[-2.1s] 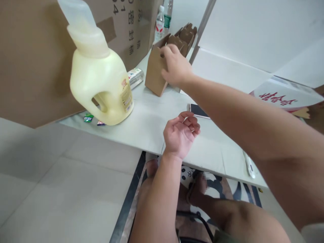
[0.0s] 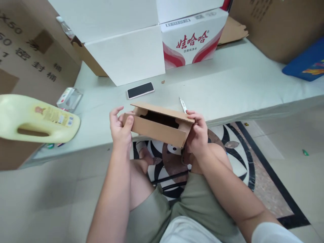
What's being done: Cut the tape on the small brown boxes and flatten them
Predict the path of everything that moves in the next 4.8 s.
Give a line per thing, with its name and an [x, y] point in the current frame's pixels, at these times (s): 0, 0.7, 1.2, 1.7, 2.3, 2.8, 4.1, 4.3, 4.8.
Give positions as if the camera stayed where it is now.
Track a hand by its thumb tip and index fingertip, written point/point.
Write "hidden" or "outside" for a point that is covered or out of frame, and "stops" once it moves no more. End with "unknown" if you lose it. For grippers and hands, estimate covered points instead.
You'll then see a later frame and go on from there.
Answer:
small brown cardboard box: [159, 126] [154, 113] [174, 107] [166, 116] [163, 117] [157, 121] [163, 117] stops
white utility knife: [183, 105] [183, 105] [183, 105] [183, 105] [183, 105] [197, 116] [186, 137] [181, 133] [189, 137]
left hand: [134, 115]/[124, 109] [115, 119]/[115, 115] [159, 130]/[159, 139] [150, 104]/[147, 94] [156, 97]/[160, 90] [154, 97]/[157, 88] [159, 95]/[159, 90] stops
right hand: [191, 125]/[187, 120] [179, 118]/[174, 111] [191, 125]/[183, 114] [177, 130]/[173, 122] [184, 122]/[182, 121] [198, 120]/[197, 120] [193, 145]/[189, 140] [192, 143]/[184, 136] [186, 151]/[184, 143]

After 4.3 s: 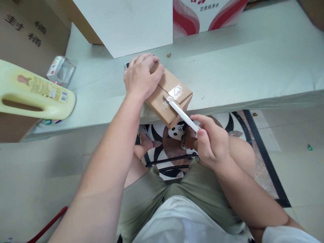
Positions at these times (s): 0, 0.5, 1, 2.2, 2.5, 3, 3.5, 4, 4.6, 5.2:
small brown cardboard box: [167, 95] [167, 95] [167, 95] [167, 95] [167, 95] [166, 94] [166, 95] [166, 94] [165, 95] [149, 99]
white utility knife: [184, 117] [192, 121] [185, 123] [184, 124] [187, 128] [195, 128] [187, 123] [188, 127] [196, 95] [194, 85]
left hand: [163, 66]/[163, 62] [160, 66]/[161, 63] [162, 64]/[161, 62] [158, 67]/[160, 63] [158, 68]/[160, 63] [160, 66]/[161, 62] [160, 65]/[161, 63] [162, 66]/[161, 58] [157, 64]/[153, 51] [135, 78]/[126, 62]
right hand: [198, 128]/[188, 120] [189, 137]/[189, 127] [187, 137]/[180, 128] [181, 139]/[183, 146] [185, 142]/[186, 150] [193, 143]/[196, 151] [182, 134]/[185, 142] [185, 140]/[187, 148] [192, 104]/[190, 98] [181, 101]/[180, 98]

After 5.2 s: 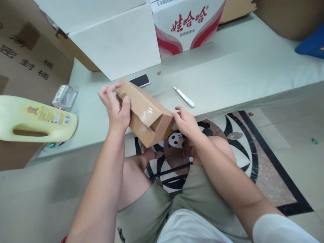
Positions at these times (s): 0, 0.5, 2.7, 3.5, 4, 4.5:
small brown cardboard box: [144, 115] [149, 102] [144, 115] [136, 101] [238, 66] outside
left hand: [129, 99]/[120, 87] [122, 101]/[132, 107] unknown
right hand: [173, 112]/[173, 109] [167, 113]/[175, 101] [177, 107]/[178, 110] [172, 107]/[178, 108] [244, 91]/[259, 98] [279, 5]/[273, 8]

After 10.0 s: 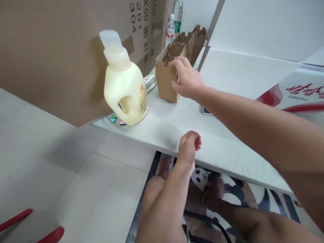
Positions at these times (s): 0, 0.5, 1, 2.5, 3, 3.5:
small brown cardboard box: [168, 74] [200, 99] [246, 150] [242, 142] [221, 122] [241, 135]
left hand: [198, 135]/[199, 141] [165, 133]/[156, 130] [233, 157]/[226, 133] [241, 137]/[246, 132] [204, 122]/[207, 116] [231, 133]/[226, 139]
right hand: [171, 83]/[170, 70] [236, 107]/[226, 105] outside/[311, 169] [312, 162]/[296, 151] [295, 156]/[263, 140] [317, 185]/outside

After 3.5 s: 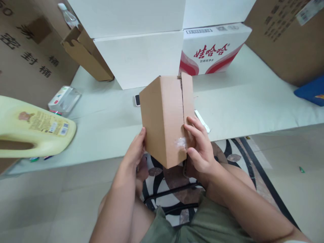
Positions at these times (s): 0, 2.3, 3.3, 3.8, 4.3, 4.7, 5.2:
small brown cardboard box: [167, 118] [179, 120] [170, 117] [173, 118] [167, 140] [159, 133] [184, 105]
white utility knife: [202, 122] [247, 171] hidden hidden hidden [198, 107] [198, 107]
left hand: [145, 125]/[155, 128] [178, 149]/[174, 134] [139, 127]/[141, 123] [148, 136]/[145, 130] unknown
right hand: [186, 149]/[183, 125] [236, 168]/[222, 162] [184, 137]/[182, 125] [199, 122]/[198, 122] [212, 125]/[205, 124] [203, 120]/[207, 112] [222, 116]/[222, 124]

